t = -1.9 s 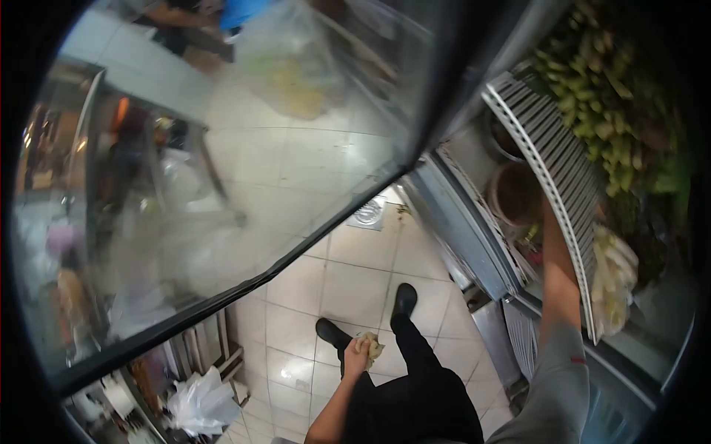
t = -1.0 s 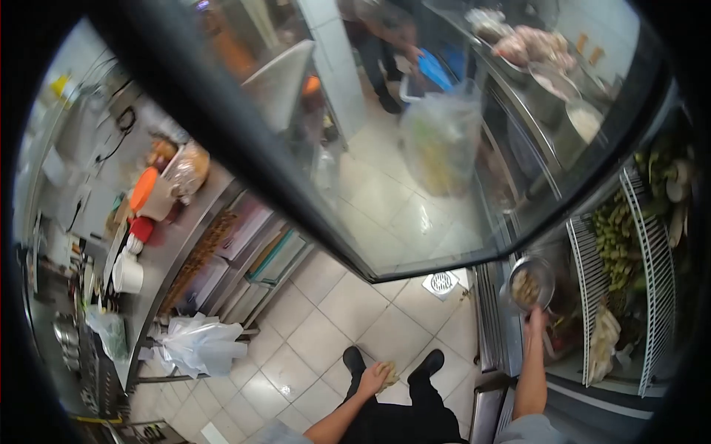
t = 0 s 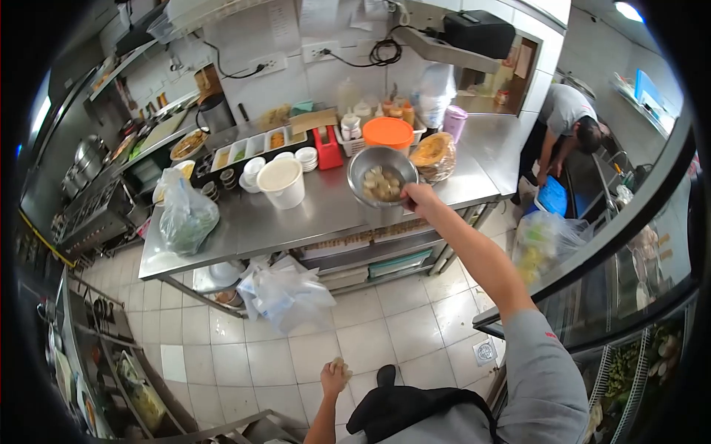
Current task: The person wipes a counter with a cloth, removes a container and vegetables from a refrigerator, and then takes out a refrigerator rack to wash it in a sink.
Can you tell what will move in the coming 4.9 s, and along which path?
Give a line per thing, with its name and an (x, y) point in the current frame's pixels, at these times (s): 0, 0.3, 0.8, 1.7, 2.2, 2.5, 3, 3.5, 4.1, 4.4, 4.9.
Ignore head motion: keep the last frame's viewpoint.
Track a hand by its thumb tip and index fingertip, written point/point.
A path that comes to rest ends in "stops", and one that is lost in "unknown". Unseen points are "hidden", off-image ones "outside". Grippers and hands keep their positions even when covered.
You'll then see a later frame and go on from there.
beige cloth: (342, 370) (344, 374) (405, 330) (486, 386) (482, 387) (450, 385) (370, 377) (445, 336) (488, 393) (489, 401) (493, 391)
steel pot with food pieces: (382, 179) (353, 177) stops
plastic tub of brown sauce: (557, 406) (557, 406) (557, 406) (559, 397) (555, 391) (507, 366) (480, 178) (473, 168) stops
wrapped tray of red and green chilies: (559, 418) (559, 418) (559, 418) (559, 418) (559, 418) (559, 418) (559, 418) (559, 418) (559, 418) (556, 420) (517, 377)
left hand: (341, 362)/(338, 363) (341, 366)/(339, 368) (404, 318)/(409, 318) (488, 373)/(486, 375) (485, 379)/(480, 374) (453, 377)/(448, 373) (369, 369)/(366, 364) (453, 320)/(451, 316) (496, 380)/(492, 385) (497, 389)/(492, 391) (507, 379)/(499, 370)
right hand: (402, 191)/(404, 191) (365, 181)/(367, 179) (408, 315)/(407, 312) (560, 398)/(558, 398) (550, 399)/(547, 400) (515, 379)/(517, 381) (492, 188)/(490, 191) (443, 326)/(429, 330) (548, 422)/(542, 424) (551, 427)/(549, 427) (509, 405)/(508, 398)

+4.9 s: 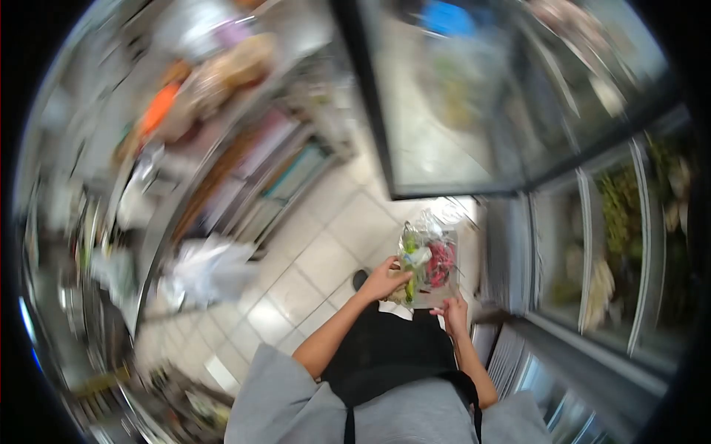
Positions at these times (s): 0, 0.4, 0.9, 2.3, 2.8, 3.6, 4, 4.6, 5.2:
beige cloth: (397, 291) (213, 319) (163, 316) (413, 325) (444, 277) (452, 270) (456, 266) (430, 277) (418, 309)
wrapped tray of red and green chilies: (428, 262) (206, 257) (129, 262) hidden hidden hidden hidden hidden hidden
small knotted bag of pale vegetables: hidden hidden hidden (577, 264) (577, 264) (529, 236) (454, 250) (439, 259) (424, 279)
large full white plastic bag: hidden hidden hidden (581, 220) (581, 220) (581, 220) (584, 211) (563, 219) (563, 219)
left hand: (407, 271)/(401, 257) (203, 308)/(203, 301) (146, 308)/(152, 307) (431, 307)/(436, 316) (457, 262)/(456, 268) (537, 242)/(539, 234) (459, 251)/(457, 248) (432, 265)/(432, 262) (417, 288)/(414, 285)
right hand: (449, 295)/(445, 285) (246, 259)/(245, 260) (144, 254)/(147, 257) (443, 317)/(448, 308) (554, 281)/(564, 286) (555, 231)/(561, 226) (579, 207)/(587, 210) (592, 217)/(599, 213) (564, 238)/(565, 238)

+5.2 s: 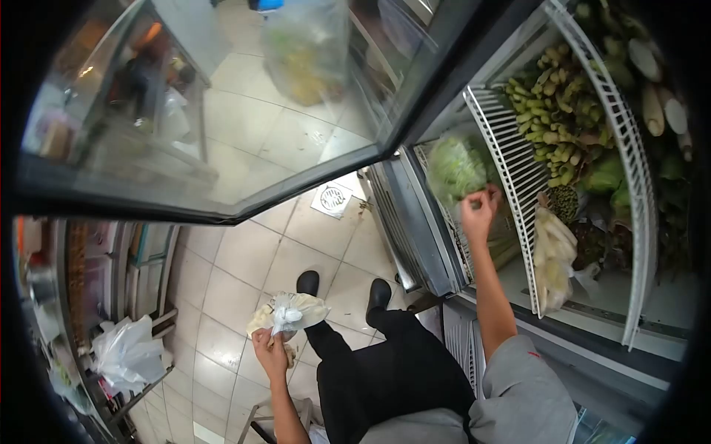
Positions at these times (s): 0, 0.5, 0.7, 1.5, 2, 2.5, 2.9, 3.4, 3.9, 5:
beige cloth: (289, 356) (247, 425) (225, 428) (173, 432) (174, 431) (127, 390) (95, 345) (91, 329) (90, 326) (117, 347)
small knotted bag of pale vegetables: (288, 314) (231, 388) (209, 393) (155, 406) (158, 407) (113, 361) (89, 312) (88, 294) (86, 293) (107, 310)
clear bag of leafy greens: (459, 169) (288, 280) (134, 339) (68, 275) (34, 200) (67, 77) hidden (76, 79) hidden (82, 67)
left hand: (277, 332)/(274, 328) (222, 404)/(217, 399) (200, 411)/(196, 408) (154, 418)/(152, 417) (155, 419)/(154, 417) (113, 377)/(113, 376) (86, 330)/(85, 328) (83, 312)/(82, 309) (82, 310)/(81, 309) (98, 316)/(101, 312)
right hand: (472, 194)/(474, 195) (354, 280)/(306, 257) (140, 368)/(113, 292) (66, 280)/(67, 275) (36, 200)/(35, 197) (66, 72)/(83, 52) unknown

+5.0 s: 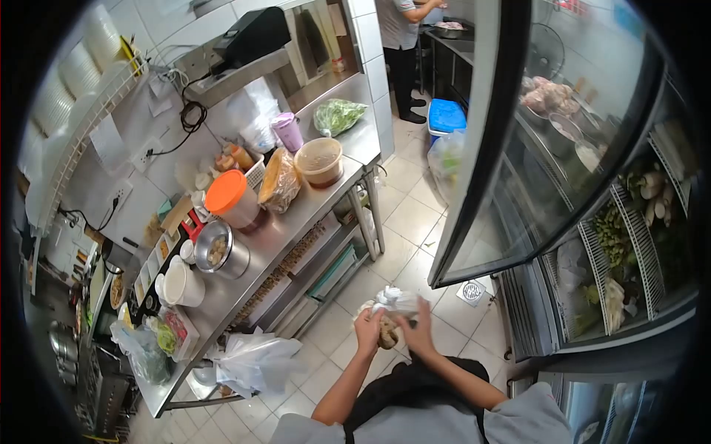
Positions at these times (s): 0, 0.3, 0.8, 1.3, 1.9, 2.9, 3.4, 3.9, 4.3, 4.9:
beige cloth: (387, 333) (403, 308) (372, 146) (357, 147) (474, 322) (515, 331) (453, 334) (342, 324) (313, 281) hidden
small knotted bag of pale vegetables: (391, 304) (416, 288) (389, 137) (351, 131) stops
large full white plastic bag: (570, 266) (570, 266) (570, 266) (570, 266) (570, 266) (555, 281) (425, 322) (330, 289) (324, 268) (381, 131)
left hand: (381, 305)/(380, 304) (398, 280)/(397, 282) (360, 126)/(366, 128) (354, 129)/(355, 133) (473, 310)/(480, 313) (524, 325)/(517, 318) (434, 341)/(413, 333) (330, 292)/(325, 285) (301, 245)/(302, 244) (342, 95)/(344, 90)
right hand: (397, 317)/(417, 296) (474, 349)/(483, 342) (496, 406)/(490, 410) (479, 409)/(482, 410) (478, 316)/(479, 314) (563, 271)/(564, 270) (424, 334)/(433, 332) (329, 304)/(331, 288) (352, 242)/(352, 251) (395, 128)/(371, 123)

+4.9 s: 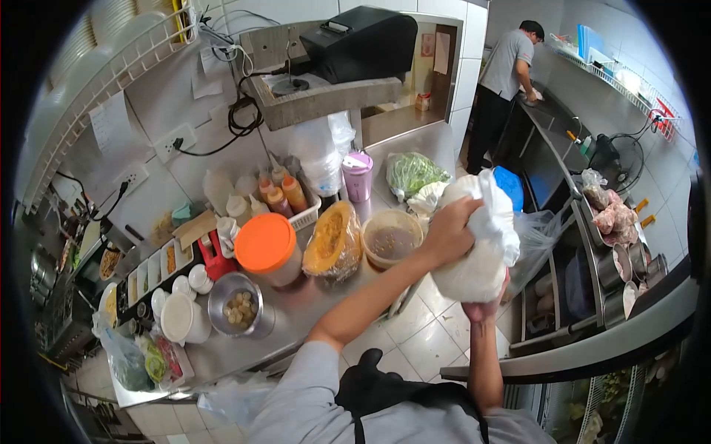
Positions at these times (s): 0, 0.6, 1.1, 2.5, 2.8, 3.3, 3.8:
large full white plastic bag: (475, 236) (427, 186) (422, 180) (399, 156) stops
wrapped bunch of green stalks: (562, 435) (562, 435) (562, 435) (562, 435) (563, 433) (561, 434) (582, 424)
left hand: (482, 217)/(483, 206) (412, 160)/(421, 157) (417, 167)/(428, 147) outside outside outside outside
right hand: (507, 265)/(483, 245) (432, 218)/(446, 204) (454, 240)/(466, 230) outside (552, 432)/(560, 434) (556, 424)/(557, 427) (588, 439)/(592, 434)

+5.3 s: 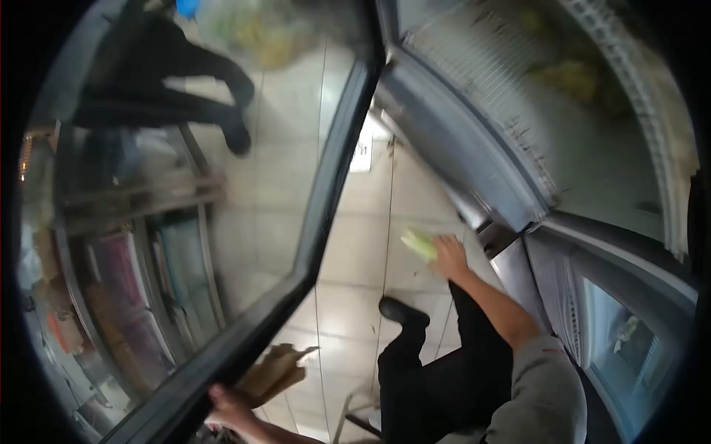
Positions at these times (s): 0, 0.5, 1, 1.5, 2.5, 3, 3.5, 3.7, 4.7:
beige cloth: (272, 373) outside outside outside outside (263, 436) (269, 384) (371, 380) (540, 119)
glass refrigerator door: (194, 194) hidden hidden hidden hidden hidden hidden (45, 144) (188, 110)
left hand: (207, 380)/(199, 375) outside/(281, 434) (354, 438)/(327, 428) (347, 429)/(304, 425) (277, 427)/(256, 414) (227, 411)/(211, 396) (229, 369)/(255, 347) (381, 408)/(378, 375) (183, 232)/(183, 225)

